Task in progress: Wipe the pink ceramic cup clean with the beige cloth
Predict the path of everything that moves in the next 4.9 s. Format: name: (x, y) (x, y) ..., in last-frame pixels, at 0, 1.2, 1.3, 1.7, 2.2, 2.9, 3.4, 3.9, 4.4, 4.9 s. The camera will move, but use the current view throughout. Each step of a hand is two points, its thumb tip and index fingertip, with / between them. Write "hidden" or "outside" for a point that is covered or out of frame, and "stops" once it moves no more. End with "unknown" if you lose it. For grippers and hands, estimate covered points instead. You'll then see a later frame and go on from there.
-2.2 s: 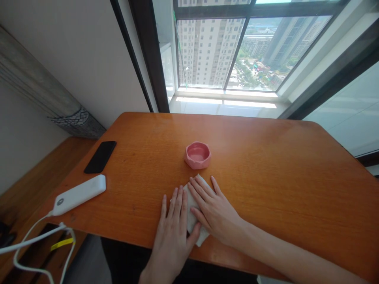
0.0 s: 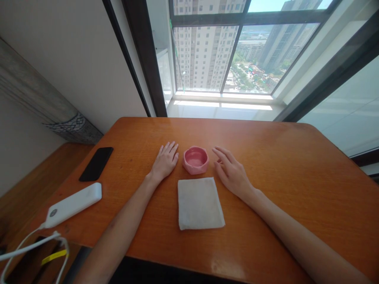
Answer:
pink ceramic cup: (195, 160) (301, 150) (298, 150) stops
beige cloth: (200, 204) (200, 204) (200, 204) (200, 204) (200, 204) (286, 194) (326, 186) (331, 192) stops
right hand: (216, 164)/(210, 151) (292, 155)/(297, 152) (290, 155)/(294, 152) (288, 155)/(293, 151) (202, 234)/(192, 217) (309, 194)/(298, 185) (320, 203)/(316, 193) (273, 189)/(267, 179) (216, 158)/(211, 150) (215, 159)/(211, 150)

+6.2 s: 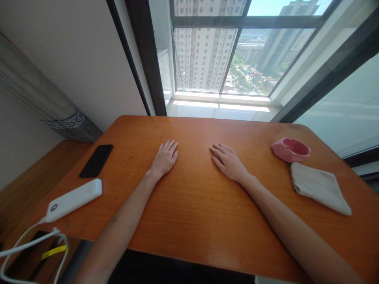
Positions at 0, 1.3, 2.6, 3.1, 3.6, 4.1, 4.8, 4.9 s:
pink ceramic cup: (291, 150) (281, 143) (204, 155) stops
beige cloth: (319, 187) (319, 187) (319, 187) (308, 169) (296, 149) (200, 188) stops
right hand: (213, 158)/(209, 149) (270, 143)/(276, 150) (271, 158)/(268, 151) unknown

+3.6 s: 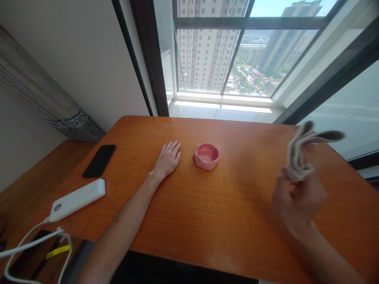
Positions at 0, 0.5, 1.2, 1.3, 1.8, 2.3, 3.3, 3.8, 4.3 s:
beige cloth: (304, 151) (204, 190) (203, 191) (203, 192) (206, 191) (206, 191) (220, 185) (220, 140) (203, 155)
right hand: (278, 174)/(299, 150) (200, 210)/(194, 193) (193, 202)/(184, 182) (193, 202)/(184, 181) (216, 176)/(212, 177) (229, 161)/(231, 151) (224, 166)/(220, 170) (221, 162)/(221, 156) (201, 165)/(202, 167)

